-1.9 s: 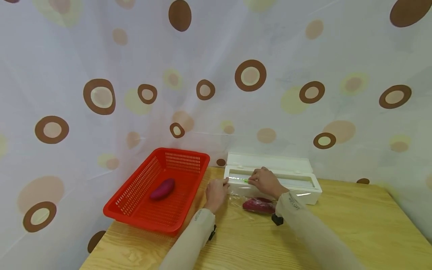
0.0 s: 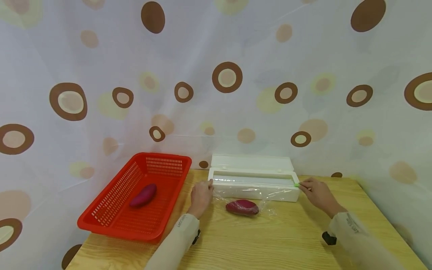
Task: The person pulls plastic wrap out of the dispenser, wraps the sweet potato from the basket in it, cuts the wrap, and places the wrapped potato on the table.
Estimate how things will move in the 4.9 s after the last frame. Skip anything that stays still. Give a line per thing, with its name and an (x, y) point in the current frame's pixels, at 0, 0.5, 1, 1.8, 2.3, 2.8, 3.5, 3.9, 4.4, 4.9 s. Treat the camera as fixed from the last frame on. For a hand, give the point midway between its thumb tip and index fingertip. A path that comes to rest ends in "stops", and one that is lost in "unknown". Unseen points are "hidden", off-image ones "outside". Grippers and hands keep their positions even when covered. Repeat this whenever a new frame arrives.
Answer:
purple sweet potato: (242, 208) (242, 208) (242, 210) (245, 206) (245, 207) (245, 208) (245, 206) (244, 207) (244, 202) (244, 199)
clear plastic wrap sheet: (248, 199) (249, 197) (242, 205) (243, 205) (244, 207) (243, 209) (242, 208) (243, 208) (243, 204) (241, 201)
left hand: (219, 181) (221, 184) (229, 191) (243, 200) (242, 204) (240, 207) (241, 205) (242, 205) (243, 199) (244, 196)
right hand: (300, 184) (290, 184) (256, 211) (256, 203) (256, 203) (255, 207) (253, 202) (254, 200) (256, 195) (257, 193)

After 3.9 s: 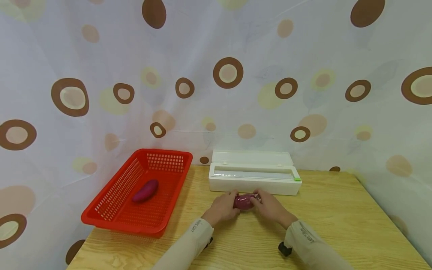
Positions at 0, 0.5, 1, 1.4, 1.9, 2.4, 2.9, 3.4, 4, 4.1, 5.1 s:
purple sweet potato: (245, 202) (245, 196) (244, 194) (245, 193) (246, 193) (248, 195) (249, 197) stops
left hand: (243, 200) (244, 193) (245, 191) (245, 187) (245, 188) (249, 191) (248, 194) (248, 198) (249, 197) stops
right hand: (255, 194) (256, 190) (257, 188) (256, 186) (258, 186) (260, 183) (260, 186) stops

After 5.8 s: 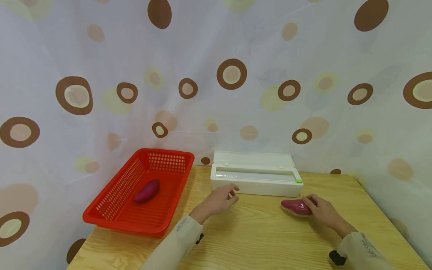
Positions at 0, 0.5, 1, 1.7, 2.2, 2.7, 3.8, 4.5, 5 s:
purple sweet potato: (297, 206) (315, 206) (315, 200) stops
clear plastic wrap sheet: (298, 206) (315, 206) (325, 204) stops
left hand: (243, 192) (240, 188) (235, 181) (239, 174) (238, 176) (236, 174) (231, 173) (229, 172) (230, 168)
right hand: (303, 196) (320, 197) (312, 184) (273, 175) (269, 178) (270, 177) (280, 175) (288, 173) (289, 168)

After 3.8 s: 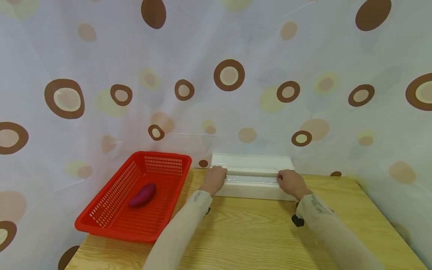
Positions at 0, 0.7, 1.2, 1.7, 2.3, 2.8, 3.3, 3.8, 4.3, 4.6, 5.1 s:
clear plastic wrap sheet: (252, 179) (254, 178) (255, 176) (256, 172) (256, 170) (257, 166) (257, 163) (258, 160) (258, 157) (259, 155) (260, 153)
left hand: (230, 176) (228, 175) (228, 171) (228, 164) (228, 158) (227, 151) (227, 145) (227, 139) (227, 133) (227, 130) (228, 126)
right hand: (279, 178) (287, 176) (288, 171) (291, 166) (294, 160) (296, 154) (297, 146) (301, 141) (303, 134) (306, 131) (310, 126)

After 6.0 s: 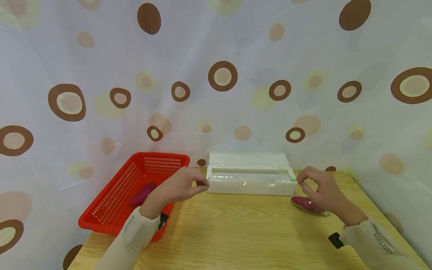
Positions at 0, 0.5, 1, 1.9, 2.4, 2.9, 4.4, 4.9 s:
purple sweet potato: (142, 194) (142, 194) (142, 194) (142, 194) (142, 194) (142, 194) (157, 180) (172, 164)
clear plastic wrap sheet: (251, 181) (253, 211) (251, 216) stops
left hand: (214, 188) (218, 231) (218, 244) (214, 239) (182, 173) (166, 179) (171, 176) (184, 162)
right hand: (301, 181) (302, 221) (297, 243) (292, 247) stops

